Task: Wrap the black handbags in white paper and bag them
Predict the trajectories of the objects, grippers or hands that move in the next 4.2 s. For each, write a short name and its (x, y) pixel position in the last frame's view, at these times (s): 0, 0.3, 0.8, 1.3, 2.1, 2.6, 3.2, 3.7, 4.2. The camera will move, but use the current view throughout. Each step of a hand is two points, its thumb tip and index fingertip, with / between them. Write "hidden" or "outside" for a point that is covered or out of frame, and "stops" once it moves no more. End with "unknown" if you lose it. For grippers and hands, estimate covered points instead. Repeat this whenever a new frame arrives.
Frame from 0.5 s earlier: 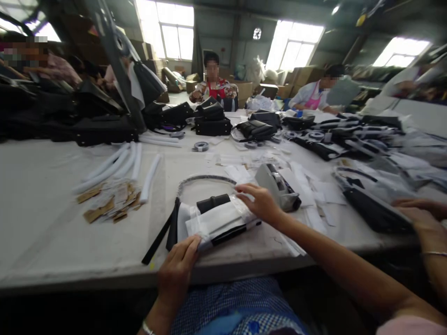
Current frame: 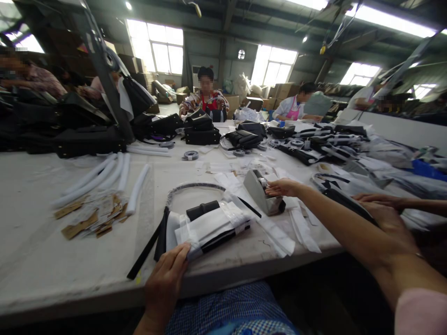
piece of clear tape: hidden hidden (284, 210) (279, 223) (187, 245) (190, 243) (187, 233) hidden hidden
right hand: (265, 181)/(267, 186) (278, 183)/(280, 189) (282, 206)/(284, 213) (283, 223)/(279, 223) (193, 244)/(194, 243) (192, 243)/(192, 238) (183, 228)/(189, 216) (185, 238)/(174, 215) (182, 228)/(177, 216)

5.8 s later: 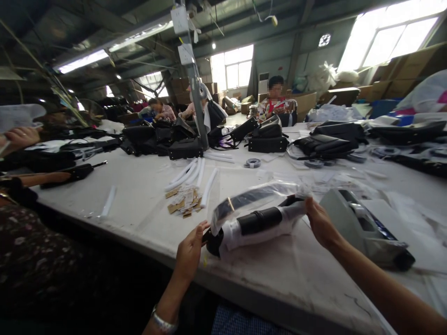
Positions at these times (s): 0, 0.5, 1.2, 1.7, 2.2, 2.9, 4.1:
brown hang tag with string: hidden hidden hidden (175, 178) (195, 185) (265, 235) (264, 220)
left hand: (202, 227)/(209, 225) (195, 196)/(196, 196) (193, 191)/(191, 190) (173, 173)/(173, 173) (184, 174)/(188, 169) (232, 211)/(234, 196) (263, 189)/(257, 190)

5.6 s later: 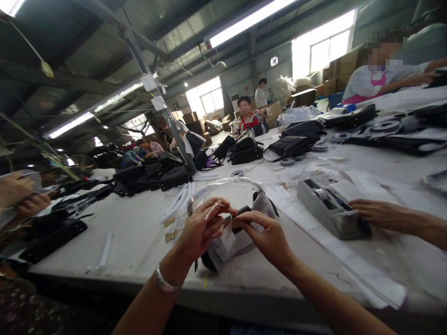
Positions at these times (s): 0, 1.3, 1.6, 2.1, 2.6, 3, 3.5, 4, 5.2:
brown hang tag with string: (230, 233) (224, 227) (220, 228) (214, 229) (207, 231) (187, 231) (177, 235) (179, 231) (194, 245)
left hand: (221, 202)/(227, 205) (193, 231)/(197, 223) (191, 217)/(191, 206) (194, 217)/(197, 211) (178, 229)/(177, 220) (175, 234)/(181, 219) (183, 236)/(173, 217) (176, 235)/(166, 221) (174, 227)/(179, 222)
right hand: (241, 221)/(237, 218) (231, 219)/(231, 228) (207, 214)/(209, 221) (199, 215)/(200, 220) (212, 233)/(210, 232) (189, 234)/(184, 231) (183, 234)/(175, 216) (184, 236)/(175, 213) (259, 224)/(254, 221)

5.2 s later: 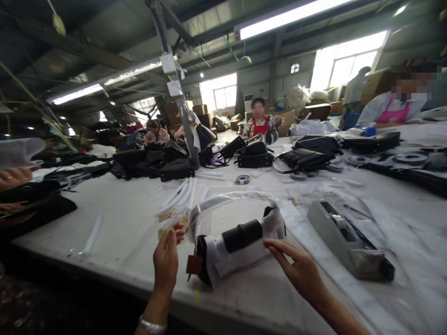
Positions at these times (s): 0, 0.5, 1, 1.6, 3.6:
coiled strap in plastic wrap: (243, 180) (243, 180) (246, 178) (264, 228) hidden
right hand: (272, 247)/(266, 241) (245, 182)/(243, 177) (246, 181)/(247, 179) (268, 234)/(263, 242) outside

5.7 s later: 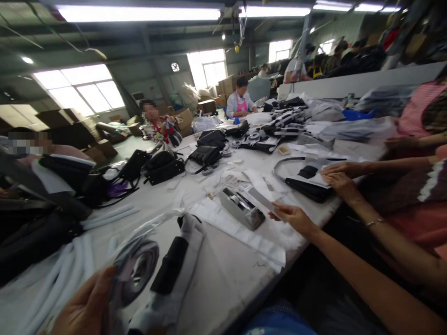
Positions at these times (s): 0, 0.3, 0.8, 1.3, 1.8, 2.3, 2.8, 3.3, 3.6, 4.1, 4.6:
black handbag wrapped in white paper: (170, 277) (168, 279) (164, 283) (161, 285) (159, 292) (151, 308) (147, 311) (147, 306) (151, 303) (148, 308) (155, 285)
coiled strap in plastic wrap: (136, 270) (137, 270) (135, 271) (136, 270) (136, 271) (145, 261) (141, 265) (140, 265) (148, 260) (139, 265) (139, 261)
white and brown cardboard strip: (263, 200) (245, 220) (215, 253) (214, 253) (189, 272) (146, 276) (140, 281) (130, 280) (134, 279) (121, 280) (130, 277)
left hand: (117, 266)/(126, 261) (118, 269)/(126, 260) (117, 267)/(127, 261) (117, 266)/(131, 261) (119, 266)/(133, 266) (134, 268)/(146, 259) (134, 280)/(133, 258) (126, 274)/(100, 258) (139, 274)/(141, 269) (126, 289)/(127, 278) (134, 297)/(120, 270)
right hand: (273, 209)/(268, 204) (233, 256)/(227, 253) (228, 259)/(227, 255) (227, 259)/(226, 260) (195, 273)/(197, 283) (142, 276)/(141, 286) (133, 272)/(139, 284) (144, 273)/(131, 282) (142, 274)/(152, 285) (138, 271)/(154, 283) (137, 272)/(145, 292)

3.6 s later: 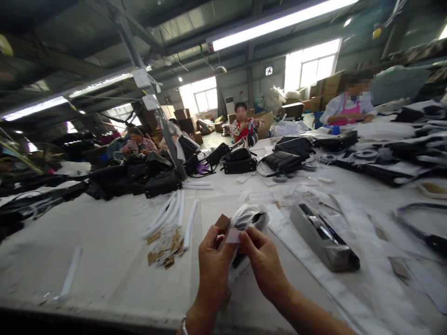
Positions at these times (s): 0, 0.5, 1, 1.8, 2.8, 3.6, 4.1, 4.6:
black handbag wrapped in white paper: (240, 256) (240, 257) (245, 246) (246, 249) (243, 249) (239, 248) (236, 249) (240, 256)
coiled strap in plastic wrap: (241, 225) (237, 224) (236, 222) (223, 232) (221, 232) (225, 240) (227, 242) (228, 241)
white and brown cardboard strip: (230, 232) (225, 227) (230, 229) (218, 229) (218, 229) (228, 232) (229, 235) (229, 236)
piece of clear tape: hidden hidden hidden hidden (345, 259) (234, 239) stops
left hand: (237, 231)/(233, 229) (230, 234)/(228, 229) (229, 244)/(227, 220) (223, 235)/(213, 219) (222, 235)/(213, 220) (228, 242)/(220, 223) (227, 246)/(225, 229) (229, 248)/(221, 230)
right hand: (239, 232)/(239, 244) (236, 228)/(240, 244) (237, 228)/(235, 246) (278, 227)/(274, 224) (344, 255)/(345, 263) (237, 237)/(234, 247) (234, 240)/(235, 255) (233, 243)/(230, 244)

